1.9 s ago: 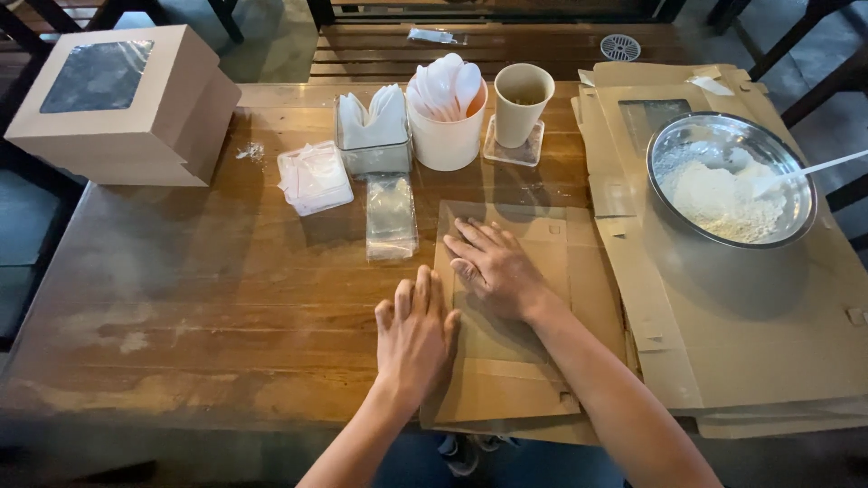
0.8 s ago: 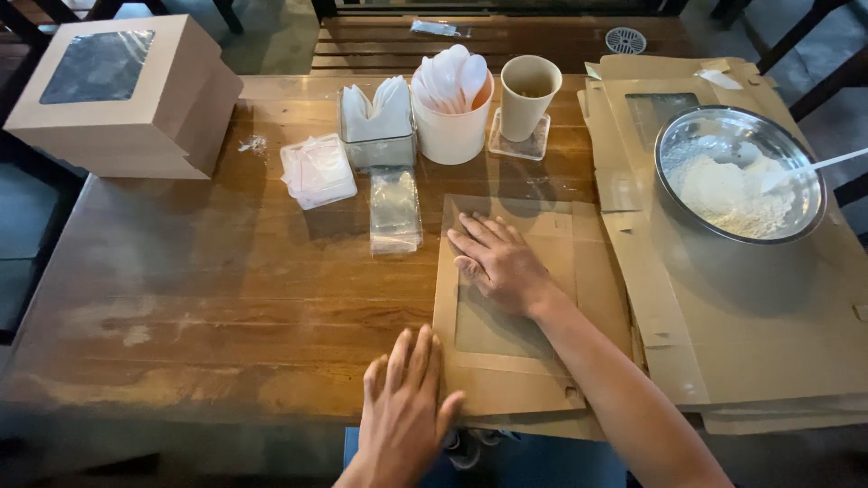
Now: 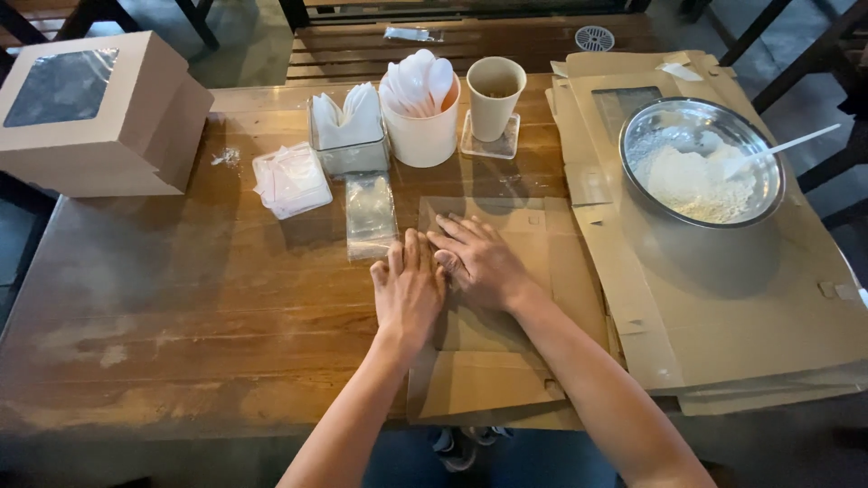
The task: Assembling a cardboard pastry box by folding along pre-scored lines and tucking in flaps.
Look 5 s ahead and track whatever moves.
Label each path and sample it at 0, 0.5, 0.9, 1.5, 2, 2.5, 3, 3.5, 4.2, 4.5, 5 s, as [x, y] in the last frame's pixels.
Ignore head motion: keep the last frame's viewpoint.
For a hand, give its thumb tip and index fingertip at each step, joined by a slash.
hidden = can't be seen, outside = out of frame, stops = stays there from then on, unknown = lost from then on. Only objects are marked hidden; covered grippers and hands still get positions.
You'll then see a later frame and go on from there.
brown cardboard pastry box with window: [496, 312] [495, 312] [502, 310] [490, 317] [489, 315] [482, 318] [450, 329] [371, 339] [405, 334] [409, 330] [415, 323]
left hand: [441, 273]/[421, 237] [442, 268]/[420, 231] [437, 339]/[415, 297] [428, 400]/[408, 367] [422, 365]/[409, 364] [423, 419]/[408, 338] [351, 393]/[360, 384] [293, 417]/[341, 448] [494, 433]/[519, 407] [515, 370]/[508, 378] [546, 355]/[547, 353]
right hand: [437, 257]/[429, 238] [438, 257]/[431, 238] [441, 255]/[431, 234] [530, 242]/[519, 216] [548, 354]/[557, 318] [508, 376]/[517, 332] [509, 433]/[521, 358] [570, 427]/[574, 381] [597, 398]/[589, 378] [603, 399]/[599, 392] [596, 398]/[600, 385]

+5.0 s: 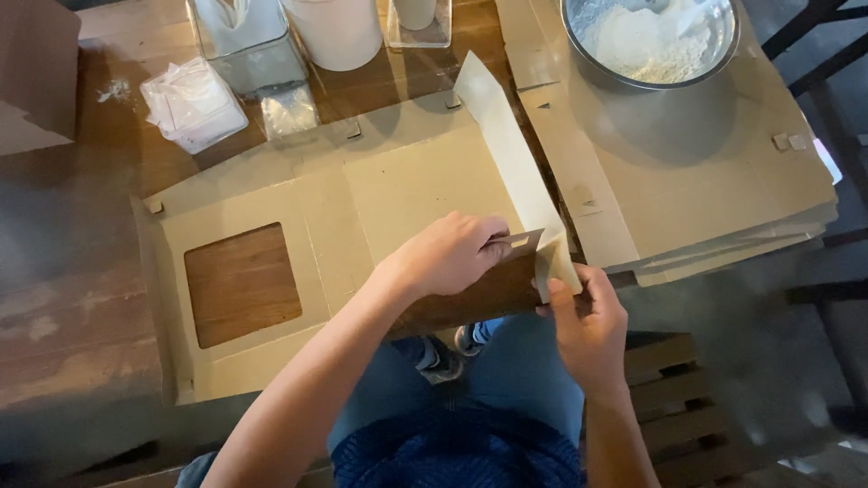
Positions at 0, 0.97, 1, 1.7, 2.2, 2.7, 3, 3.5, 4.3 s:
left hand: [501, 247]/[503, 246] [510, 309]/[510, 299] [508, 310]/[509, 301] [536, 249]/[531, 234] [502, 275]/[506, 270] [535, 277]/[530, 273] [511, 267]/[504, 271] [510, 262]/[504, 266] [505, 252]/[504, 265]
right hand: [555, 281]/[559, 269] [585, 224]/[578, 238] [584, 221]/[577, 235] [556, 260]/[542, 237] [531, 305]/[521, 312] [517, 290]/[510, 302] [519, 292]/[517, 302] [514, 276]/[513, 287] [533, 266]/[519, 287]

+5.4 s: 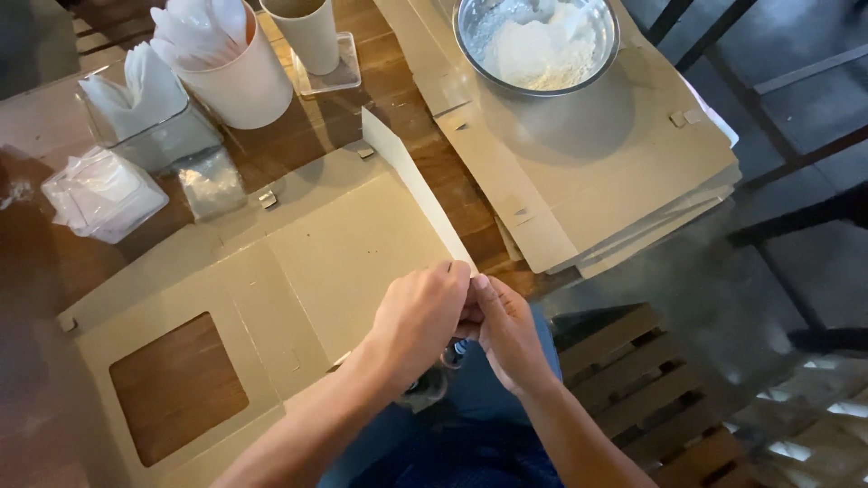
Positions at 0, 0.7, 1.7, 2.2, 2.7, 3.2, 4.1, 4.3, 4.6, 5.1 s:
brown cardboard pastry box with window: [292, 309] [289, 304] [280, 308] [269, 280] [302, 282] [293, 279] [302, 284] [300, 288] [300, 290] [299, 301]
left hand: [458, 292]/[461, 286] [395, 422]/[355, 311] [176, 485]/[189, 462] [174, 401]/[173, 431] [333, 396]/[333, 364] [342, 322]/[344, 328] [385, 300]/[378, 322] [380, 297]/[377, 318] [384, 295]/[386, 309] [388, 290]/[390, 312]
right hand: [479, 275]/[455, 294] [440, 322]/[441, 295] [410, 307]/[394, 317] [402, 319]/[396, 313] [425, 314]/[409, 312] [420, 313]/[404, 312] [398, 335]/[399, 317] [397, 332]/[396, 308] [393, 327]/[394, 305] [394, 322]/[395, 300]

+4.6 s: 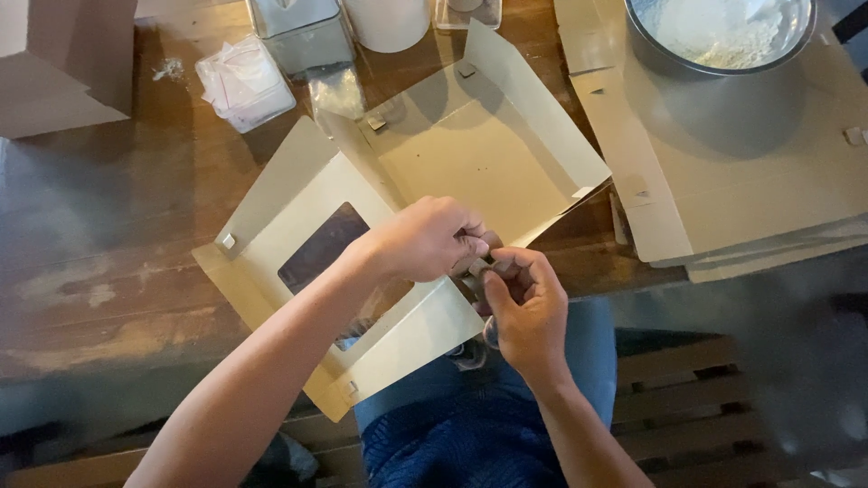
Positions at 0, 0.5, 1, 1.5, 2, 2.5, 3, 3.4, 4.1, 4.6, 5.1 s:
left hand: [483, 244]/[479, 258] [489, 240]/[483, 262] [470, 250]/[480, 261] [473, 253]/[481, 256] [476, 263]/[467, 267] [476, 270]/[479, 266] [482, 271]/[479, 271] [478, 269]/[478, 263] [466, 270]/[468, 276] [470, 268]/[463, 269] [471, 279]/[466, 283]
right hand: [487, 276]/[492, 255] [487, 272]/[494, 251] [493, 276]/[499, 244] [488, 267]/[488, 253] [489, 276]/[488, 269] [498, 265]/[499, 253] stops

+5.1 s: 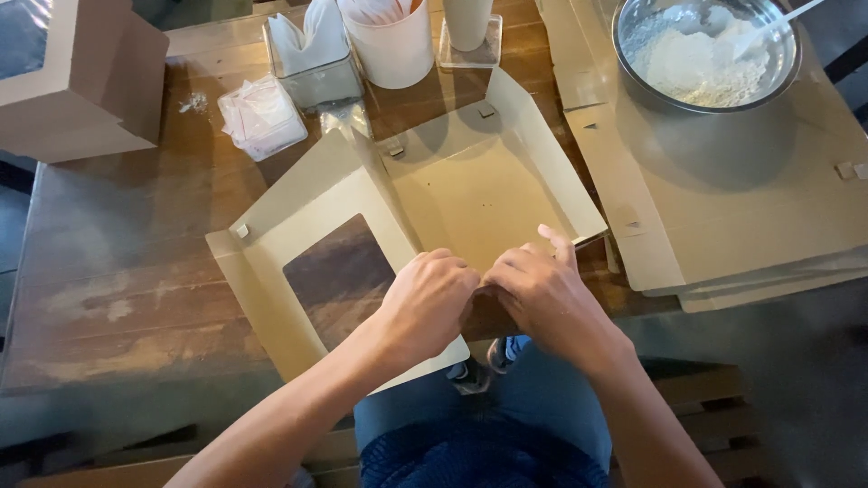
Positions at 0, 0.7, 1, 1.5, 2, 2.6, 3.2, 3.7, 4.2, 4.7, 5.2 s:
brown cardboard pastry box with window: [404, 228] [410, 233] [411, 241] [403, 251] [388, 236] [407, 200] [441, 196] [476, 207] [456, 213] [448, 214] [446, 217]
left hand: [465, 302]/[460, 307] [393, 327]/[383, 278] [239, 438]/[234, 434] [293, 397]/[270, 364] [321, 312]/[311, 279] [294, 190]/[293, 158] [348, 116]/[366, 124] [404, 138]/[380, 67] [392, 392]/[390, 374] [358, 382]/[357, 377] [356, 373]/[351, 367]
right hand: [494, 289]/[487, 288] [497, 300]/[491, 296] [499, 304]/[494, 296] [454, 341]/[455, 333] [409, 389]/[405, 333] [582, 260]/[584, 233] [513, 389]/[498, 371] [432, 385]/[427, 379] [453, 378]/[427, 348] [470, 348]/[454, 307] [452, 327]/[447, 303]

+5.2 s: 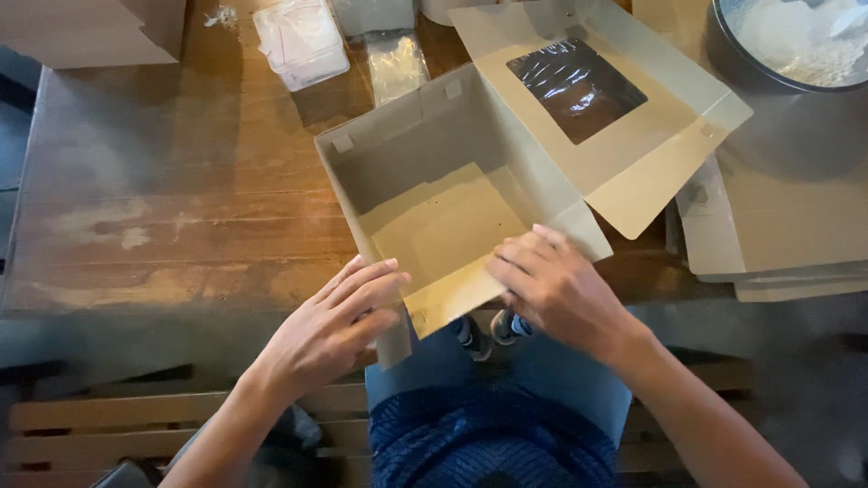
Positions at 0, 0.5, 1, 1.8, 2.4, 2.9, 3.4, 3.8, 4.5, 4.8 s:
brown cardboard pastry box with window: [505, 174] [514, 148] [524, 133] [525, 126] [530, 130] [541, 147] [546, 161] [544, 159] [549, 161] [560, 158]
left hand: [393, 331]/[389, 323] [418, 293]/[404, 294] [437, 272]/[413, 286] [477, 260]/[457, 273] [502, 273]/[484, 293] [531, 316]/[531, 331] [548, 299]/[553, 253] [544, 290]/[538, 288] [563, 293]/[555, 292] [587, 322]/[573, 315]
right hand: [493, 293]/[490, 268] [469, 241]/[483, 232] [622, 252]/[598, 202] [555, 222]/[571, 182] [519, 293]/[505, 285] [540, 309]/[543, 316] [559, 309]/[558, 343] [560, 307]/[558, 335] [566, 326]/[573, 342] [595, 342]/[583, 345]

